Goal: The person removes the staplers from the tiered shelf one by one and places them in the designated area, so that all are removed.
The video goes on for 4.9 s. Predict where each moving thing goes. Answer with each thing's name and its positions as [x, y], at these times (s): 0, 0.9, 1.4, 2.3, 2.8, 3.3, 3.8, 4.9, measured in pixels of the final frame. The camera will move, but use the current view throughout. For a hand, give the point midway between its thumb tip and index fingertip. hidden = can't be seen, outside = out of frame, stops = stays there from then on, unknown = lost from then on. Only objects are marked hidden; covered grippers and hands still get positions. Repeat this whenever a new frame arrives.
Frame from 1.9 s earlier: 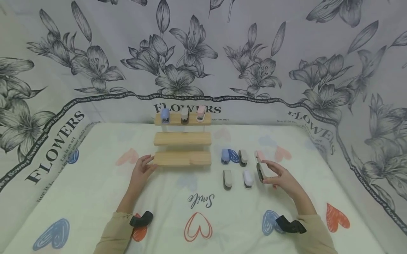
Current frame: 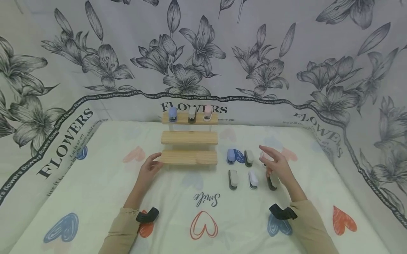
pink mini stapler: [208, 112] [208, 112] [208, 112] [208, 112] [210, 113] [211, 116] [216, 125] [229, 158]
right hand: [257, 153] [216, 116] [213, 115] [206, 110] [206, 111] [208, 115] [212, 124] [226, 158]

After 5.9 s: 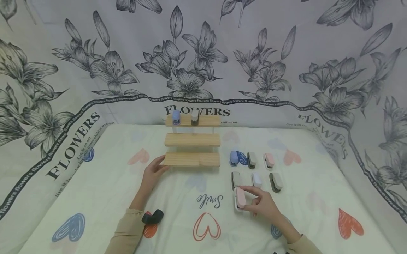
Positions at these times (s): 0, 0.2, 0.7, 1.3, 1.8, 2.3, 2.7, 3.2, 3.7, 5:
grey mini stapler: [195, 117] [195, 117] [195, 117] [195, 117] [195, 117] [195, 117] [195, 117] [195, 117] [196, 118] [215, 138]
right hand: [236, 197] [237, 199] [237, 203] [237, 205] [241, 182] [223, 136] [204, 121] [194, 115] [191, 117] [213, 136]

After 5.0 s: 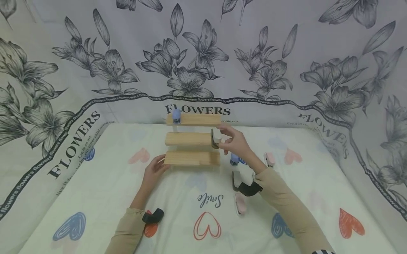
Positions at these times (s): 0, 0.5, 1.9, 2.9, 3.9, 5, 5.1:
grey mini stapler: [216, 138] [230, 151] [261, 204] [260, 209] [260, 209] hidden hidden
right hand: [214, 135] [228, 149] [260, 205] [255, 176] [204, 135] [173, 119] [171, 120]

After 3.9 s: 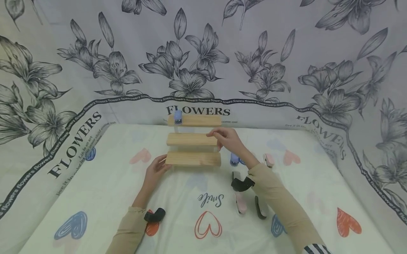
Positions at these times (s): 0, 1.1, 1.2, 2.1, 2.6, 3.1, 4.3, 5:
blue mini stapler: [178, 117] [178, 117] [178, 117] [179, 122] [170, 145] [167, 161] [193, 158] [196, 159]
right hand: [206, 134] [175, 119] [174, 120] [172, 122] [172, 128] [159, 155] [190, 157] [192, 155]

